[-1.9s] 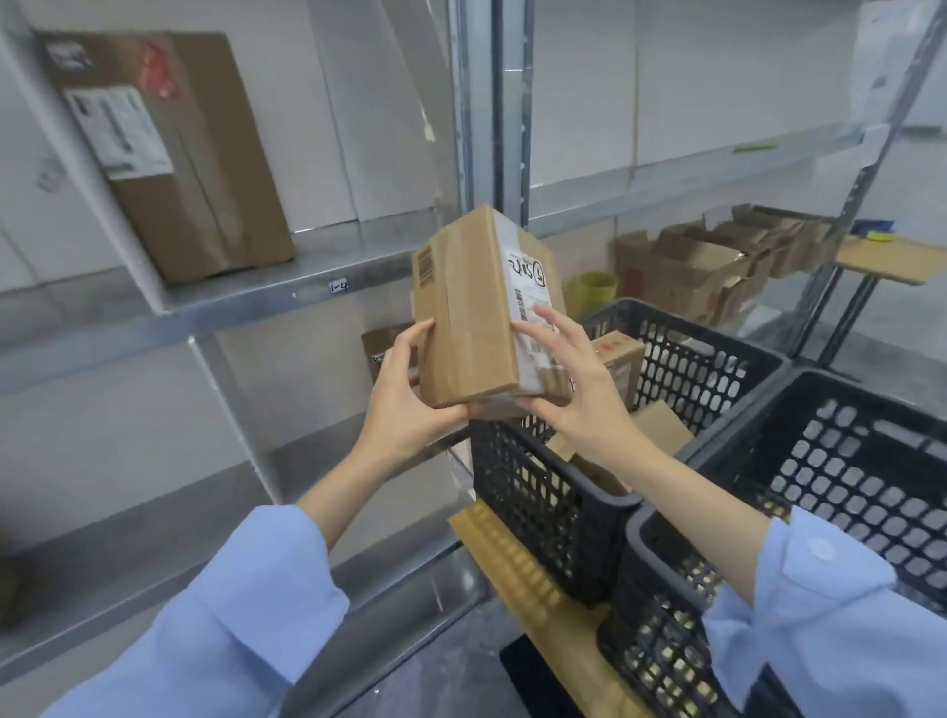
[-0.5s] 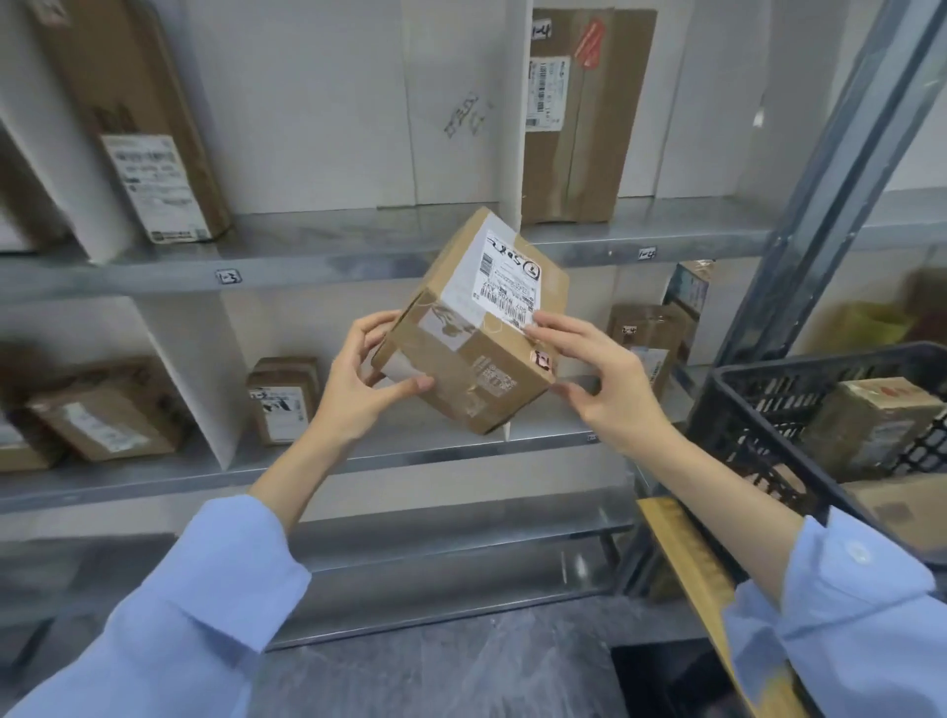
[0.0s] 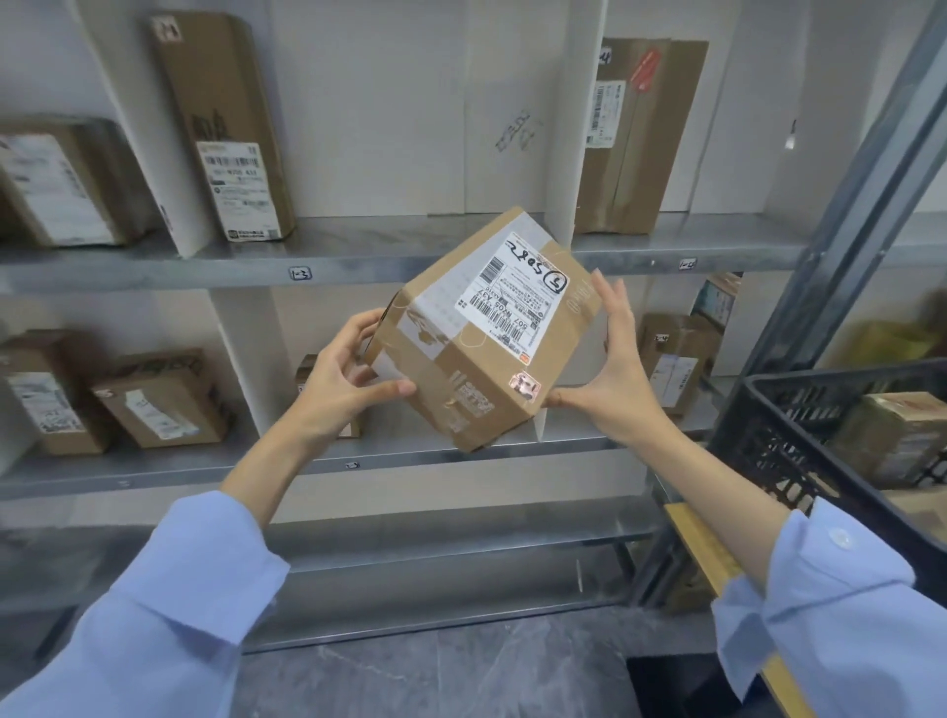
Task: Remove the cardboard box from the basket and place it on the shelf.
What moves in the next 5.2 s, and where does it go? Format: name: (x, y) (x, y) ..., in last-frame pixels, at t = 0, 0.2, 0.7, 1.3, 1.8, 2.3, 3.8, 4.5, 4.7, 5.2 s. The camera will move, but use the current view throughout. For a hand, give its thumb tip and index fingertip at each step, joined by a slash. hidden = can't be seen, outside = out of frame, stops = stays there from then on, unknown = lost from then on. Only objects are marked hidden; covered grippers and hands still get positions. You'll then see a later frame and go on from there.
cardboard box marked 5082: (482, 329) (468, 329) (446, 323) (394, 323) (369, 319) (381, 341) (379, 246) (404, 148) (410, 157) (439, 172)
left hand: (415, 385)/(400, 316) (392, 393)/(375, 325) (349, 388)/(312, 327) (275, 389)/(275, 333) (294, 388)/(249, 310) (300, 388)/(267, 327) (356, 281)/(305, 207) (317, 193)/(293, 137) (301, 189)/(283, 143) (326, 218)/(316, 173)
right hand: (522, 389)/(588, 275) (503, 388)/(575, 272) (494, 373)/(557, 280) (445, 397)/(490, 317) (475, 357)/(469, 314) (463, 415)/(484, 327) (442, 338)/(462, 222) (428, 235)/(452, 163) (431, 237)/(452, 161) (445, 241)/(461, 170)

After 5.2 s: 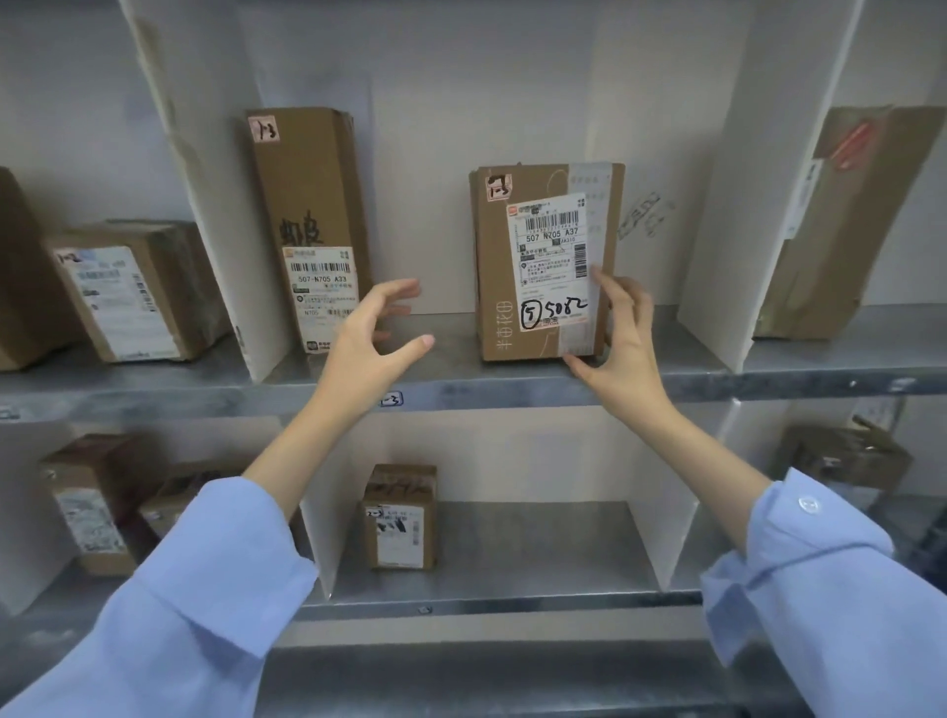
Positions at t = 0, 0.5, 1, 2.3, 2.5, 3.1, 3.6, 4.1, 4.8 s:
left hand: (429, 338)/(420, 284) (591, 373)/(583, 316) outside outside outside outside outside outside outside
right hand: (568, 356)/(596, 272) (719, 398)/(720, 348) outside outside outside outside outside outside outside

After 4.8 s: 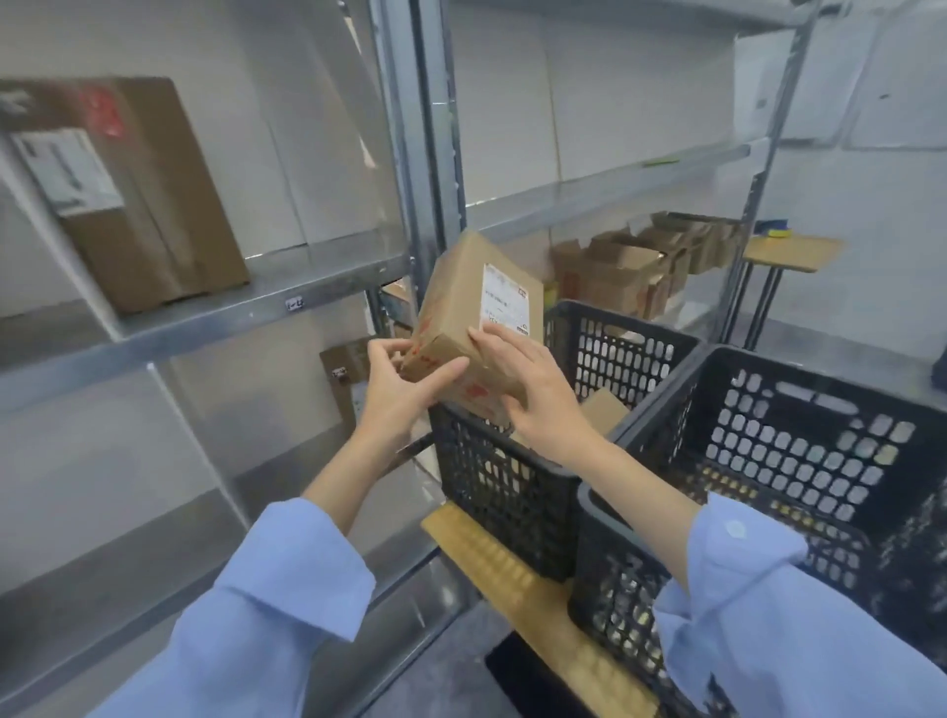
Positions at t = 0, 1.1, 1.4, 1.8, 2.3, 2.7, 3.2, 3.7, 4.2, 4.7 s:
cardboard box with red characters: (476, 323) outside outside outside outside outside outside outside outside outside
left hand: (466, 364)/(416, 346) outside outside outside unknown
right hand: (510, 398)/(477, 330) (179, 491)/(160, 400) outside/(38, 419) outside outside outside outside outside outside outside

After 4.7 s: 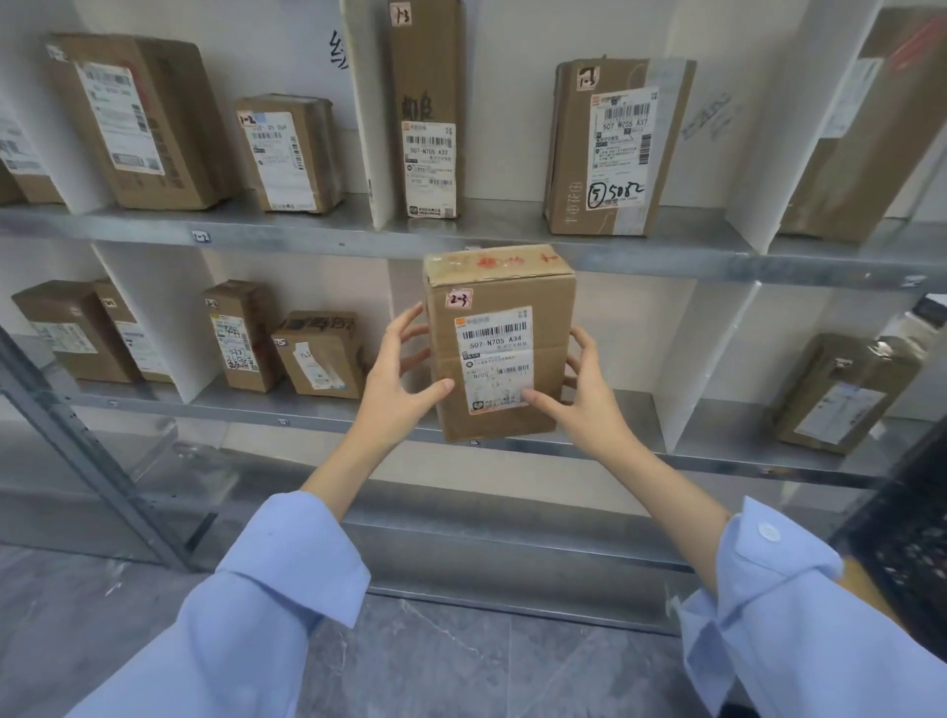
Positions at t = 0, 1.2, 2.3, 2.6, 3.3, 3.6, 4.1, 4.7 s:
cardboard box with red characters: (500, 343) (577, 365) (584, 360) stops
left hand: (452, 381)/(423, 307) (498, 412)/(487, 380) (642, 425)/(632, 375) (835, 456)/(829, 394) outside outside outside outside
right hand: (520, 390)/(559, 328) (581, 400)/(610, 371) (706, 447)/(738, 412) (929, 514)/outside outside outside outside outside

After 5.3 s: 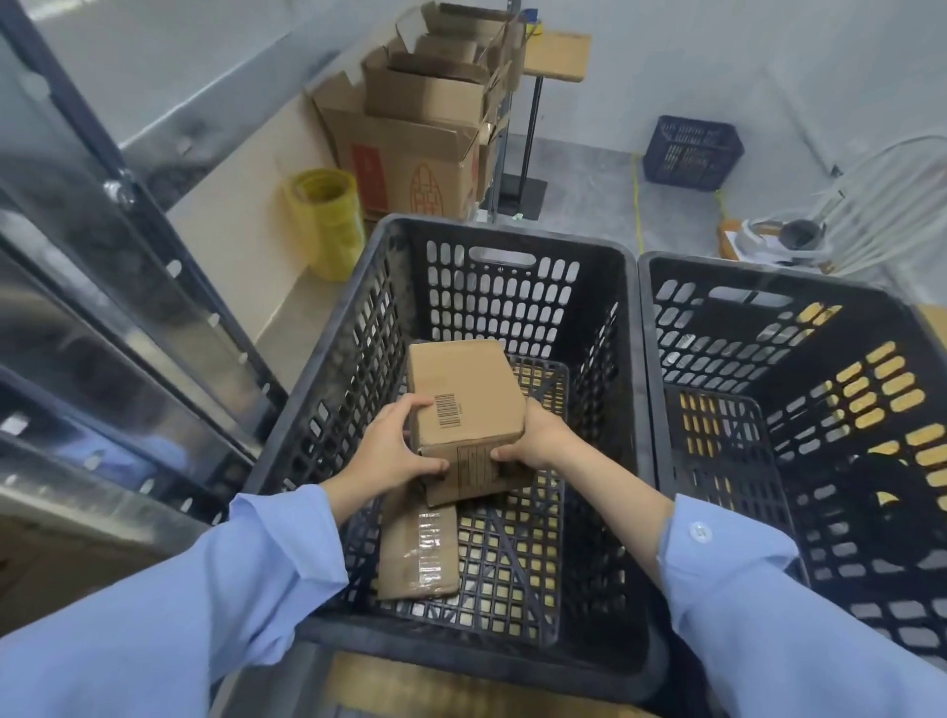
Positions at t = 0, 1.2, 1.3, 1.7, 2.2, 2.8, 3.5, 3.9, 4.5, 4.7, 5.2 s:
cardboard box with barcode and 2-4 sticker: (469, 417) (496, 360) (511, 378) (610, 613) hidden hidden hidden hidden hidden hidden hidden
left hand: (448, 467)/(433, 403) (482, 436)/(399, 354) (488, 457)/(384, 352) (558, 715)/(331, 607) unknown
right hand: (487, 454)/(521, 407) (537, 399)/(579, 320) (552, 411)/(590, 312) (621, 565)/(646, 394) unknown

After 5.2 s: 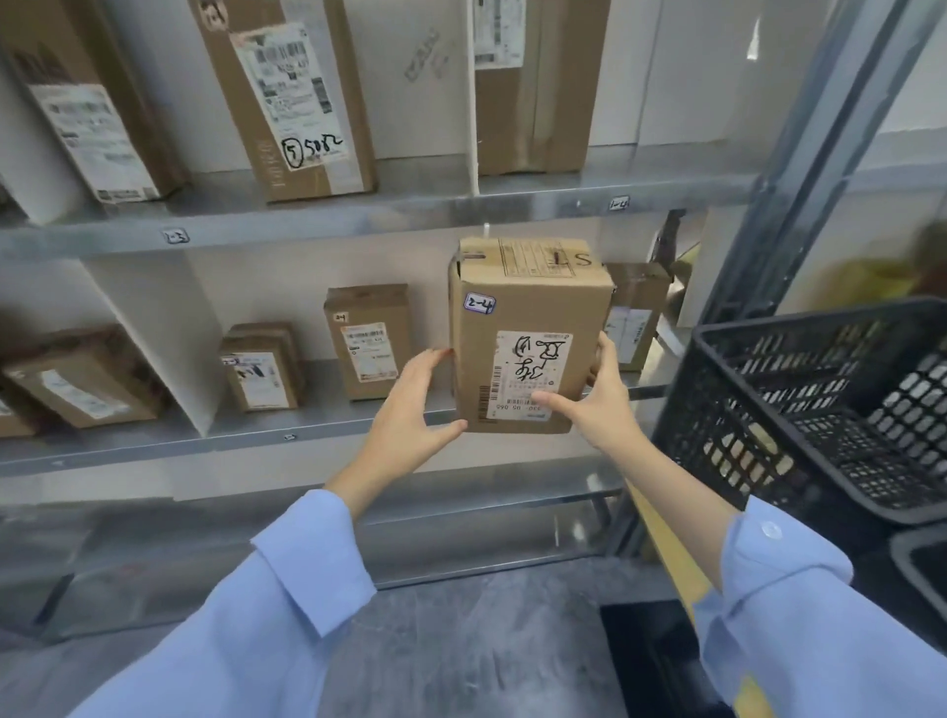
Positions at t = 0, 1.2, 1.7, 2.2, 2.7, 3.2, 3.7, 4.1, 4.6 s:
narrow taped cardboard box: (781, 431) (781, 431) (781, 431) (781, 431) (781, 431) (781, 431) (757, 447) (750, 458) (763, 456)
left hand: (467, 418)/(446, 345) (470, 386)/(453, 351) (490, 379)/(476, 341) (649, 360)/(648, 309) (830, 362)/(842, 311) (822, 401)/(844, 358) (770, 424)/(787, 390) (766, 446)/(763, 421) (780, 448)/(772, 427)
right hand: (530, 395)/(585, 330) (539, 363)/(566, 324) (558, 366)/(574, 336) (694, 347)/(729, 306) (849, 387)/(895, 363) (803, 402)/(864, 380) (773, 439)/(833, 427) (762, 448)/(816, 444) (766, 441)/(825, 452)

